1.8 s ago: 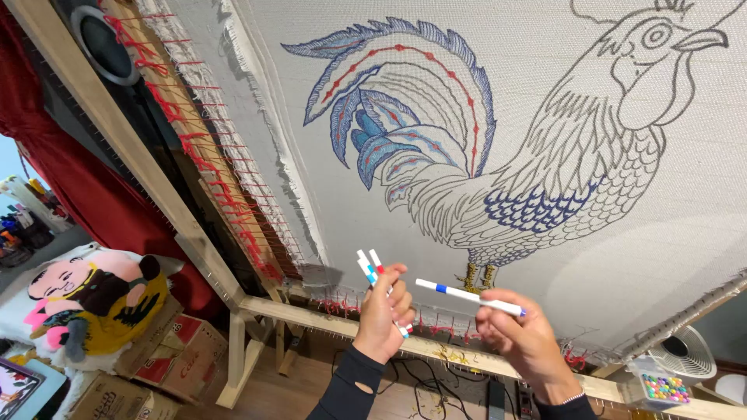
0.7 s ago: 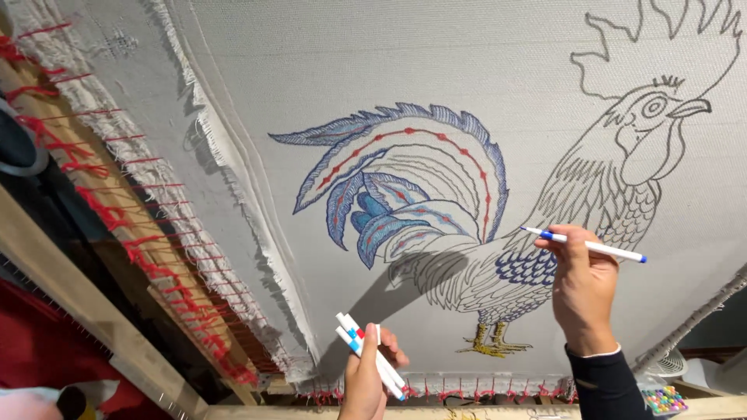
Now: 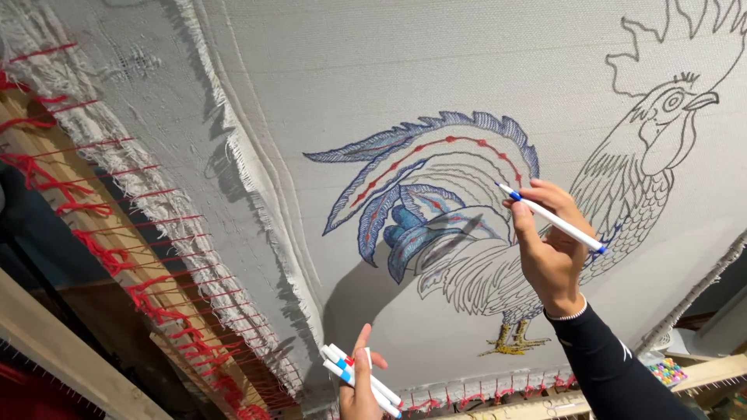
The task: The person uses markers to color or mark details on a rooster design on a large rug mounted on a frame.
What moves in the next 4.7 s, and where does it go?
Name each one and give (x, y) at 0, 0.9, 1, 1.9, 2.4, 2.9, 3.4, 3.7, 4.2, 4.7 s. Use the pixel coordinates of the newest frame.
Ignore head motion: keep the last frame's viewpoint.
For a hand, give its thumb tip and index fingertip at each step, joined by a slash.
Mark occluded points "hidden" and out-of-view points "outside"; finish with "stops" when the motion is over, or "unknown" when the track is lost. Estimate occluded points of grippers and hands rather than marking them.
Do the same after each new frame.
white marker with dark blue band: (552, 218) (521, 238) (522, 239) (487, 259) (486, 256) (485, 262) (422, 262) (423, 260) (368, 253) (422, 273)
white marker with light blue band: hidden hidden hidden hidden hidden hidden hidden (416, 276) (461, 301) (480, 271)
bunch of white markers with red and blue bands: (361, 380) (352, 377) (356, 371) (392, 284) (413, 275) (411, 282) (405, 270) (404, 269) (356, 258) (401, 281)
left hand: (358, 353)/(365, 332) (348, 347)/(363, 373) (352, 343)/(367, 369) (405, 262)/(438, 282) (434, 273)/(441, 296) (419, 261)/(450, 280) (411, 247)/(432, 259) (409, 247)/(432, 253) (359, 239)/(377, 243) (427, 285)/(435, 308)
right hand: (517, 207)/(523, 192) (486, 223)/(489, 208) (488, 228)/(497, 211) (468, 261)/(464, 257) (460, 266)/(453, 271) (510, 257)/(500, 253) (432, 301)/(439, 275) (434, 311)/(435, 284) (493, 307)/(479, 297) (457, 269)/(453, 269)

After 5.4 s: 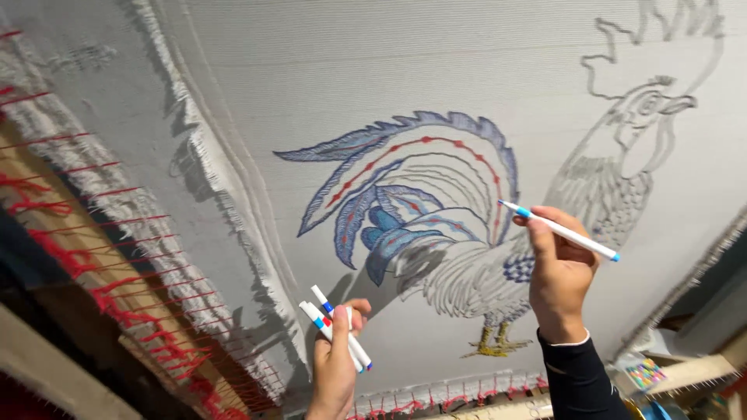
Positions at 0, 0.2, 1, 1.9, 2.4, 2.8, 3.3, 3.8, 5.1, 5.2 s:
white marker with dark blue band: (340, 325) (338, 319) (328, 303) (317, 304) stops
white marker with light blue band: (560, 231) (493, 248) (412, 258) (400, 258) (395, 263) (393, 263) (393, 265) (394, 264) stops
bunch of white markers with red and blue bands: (331, 335) (330, 327) (331, 320) (322, 320) stops
left hand: (336, 309)/(358, 328) (337, 305)/(345, 287) (343, 302)/(352, 313) (333, 300)/(328, 291) (333, 300)/(314, 284) (332, 302)/(317, 290) (331, 302)/(303, 285) (331, 304)/(339, 309) (327, 305)/(337, 306) (328, 304)/(340, 313)
right hand: (537, 223)/(537, 212) (463, 231)/(472, 220) (389, 244)/(390, 238) (372, 254)/(376, 241) (370, 257)/(373, 248) (369, 255)/(371, 247) (369, 256)/(371, 248) (368, 259)/(372, 248) (379, 245)/(380, 242) (375, 250)/(378, 246)

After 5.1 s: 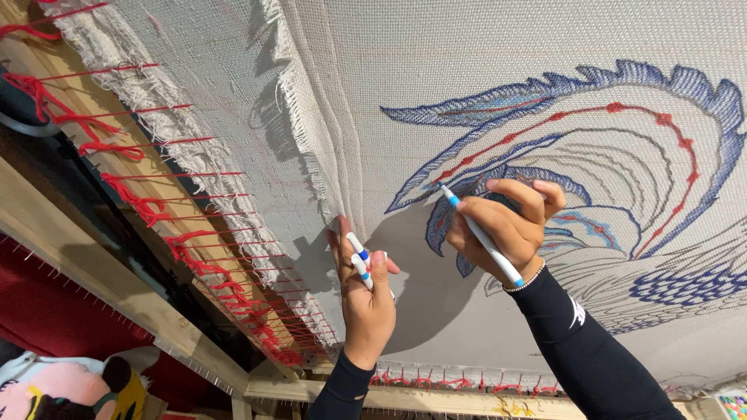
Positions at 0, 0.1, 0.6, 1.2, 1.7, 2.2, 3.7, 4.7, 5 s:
white marker with light blue band: (482, 236) (479, 237) (488, 235) (487, 233) (492, 233) (495, 231) (499, 230) stops
left hand: (380, 257)/(388, 259) (381, 257)/(389, 269) (380, 258)/(386, 257) (379, 257)/(377, 243) (379, 257)/(376, 243) (377, 259)/(356, 230) (377, 258)/(355, 228) (374, 261)/(374, 248) (377, 260)/(378, 251)
right hand: (460, 209)/(466, 208) (454, 214)/(462, 212) (466, 209)/(472, 206) (465, 206)/(471, 203) (469, 206)/(476, 203) (470, 203)/(479, 200) (476, 202)/(480, 199) (477, 198)/(484, 195) (478, 199)/(488, 196)

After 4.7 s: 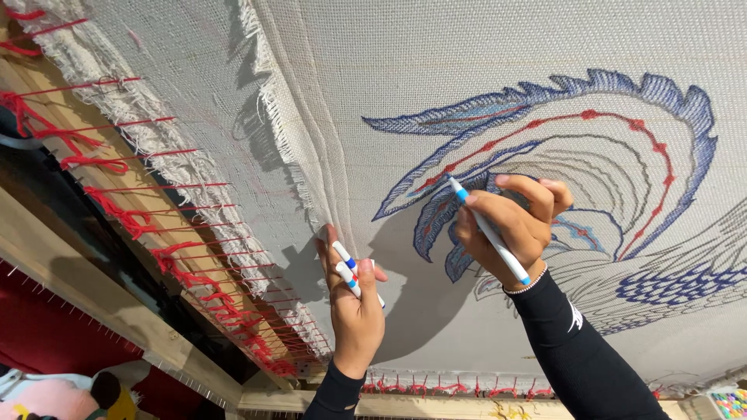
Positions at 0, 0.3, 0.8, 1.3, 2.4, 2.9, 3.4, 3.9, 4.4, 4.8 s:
white marker with dark blue band: (350, 262) (352, 261) (350, 261) (348, 262) (347, 261) (346, 262) (346, 262) (354, 264) (402, 254) (398, 251)
white marker with light blue band: (490, 231) (491, 231) (493, 229) (495, 229) (496, 226) (504, 223) (502, 225) (509, 224) (514, 218) (521, 219)
bunch of white markers with red and blue bands: (350, 281) (351, 280) (349, 280) (347, 280) (346, 280) (346, 279) (345, 280) (356, 282) (407, 274) (403, 272)
left hand: (367, 267)/(367, 254) (370, 266)/(371, 257) (368, 265)/(373, 264) (366, 266)/(374, 279) (364, 265)/(370, 264) (366, 266)/(371, 268) (365, 266)/(339, 236) (372, 269)/(378, 281) (414, 258)/(411, 258) (412, 258)/(414, 263)
right hand: (465, 202)/(471, 200) (466, 204)/(475, 201) (469, 201)/(478, 199) (470, 201)/(478, 198) (468, 199)/(480, 193) (477, 193)/(489, 191) (473, 196)/(485, 191) (481, 194)/(494, 190) (485, 191)/(496, 185) (493, 189)/(505, 187)

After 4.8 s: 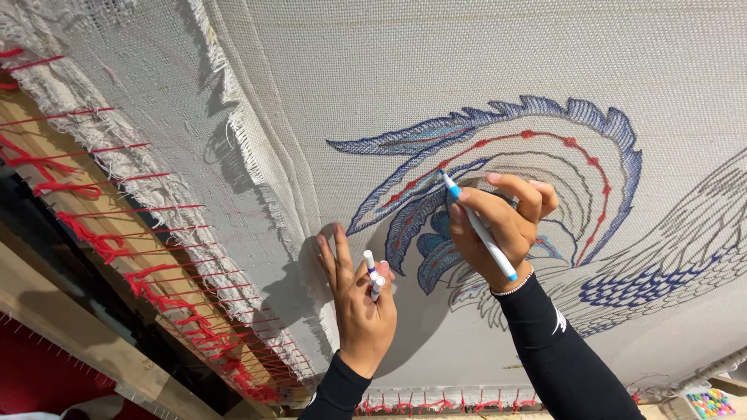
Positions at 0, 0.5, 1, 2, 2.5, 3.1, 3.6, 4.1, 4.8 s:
white marker with dark blue band: (371, 266) (369, 264) (380, 262) (397, 221) (397, 221) (394, 221) stops
white marker with light blue band: (480, 226) (482, 227) (481, 226) (484, 221) (485, 220) (485, 222) (488, 218) stops
bunch of white markers with red and blue bands: (377, 286) (374, 284) (387, 284) (403, 245) (402, 243) (401, 244) stops
left hand: (384, 272)/(388, 276) (386, 269)/(386, 282) (392, 267)/(387, 272) (399, 245)/(389, 240) (398, 247)/(388, 241) stops
right hand: (453, 200)/(463, 198) (456, 200)/(466, 197) (455, 201)/(464, 195) (459, 197)/(464, 190) (458, 195)/(465, 189) (460, 196)/(465, 191) (460, 193)/(469, 188) (459, 194)/(469, 186) (465, 192)/(475, 186)

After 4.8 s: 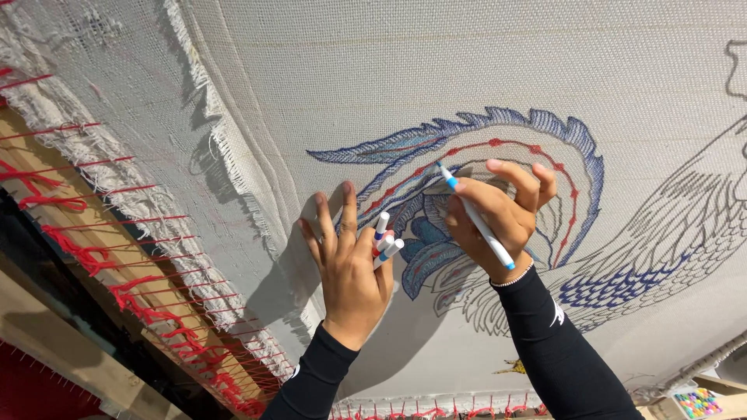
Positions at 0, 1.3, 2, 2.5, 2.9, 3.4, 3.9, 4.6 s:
white marker with light blue band: (476, 217) (489, 216) (492, 214) (495, 213) (494, 216) (488, 217) (492, 215) (506, 211)
right hand: (450, 195)/(458, 189) (465, 192)/(473, 188) (466, 189)/(475, 186) (471, 189)/(480, 184) (470, 192)/(478, 186) (462, 193)/(470, 189) (465, 190)/(474, 185) (486, 185)/(491, 180)

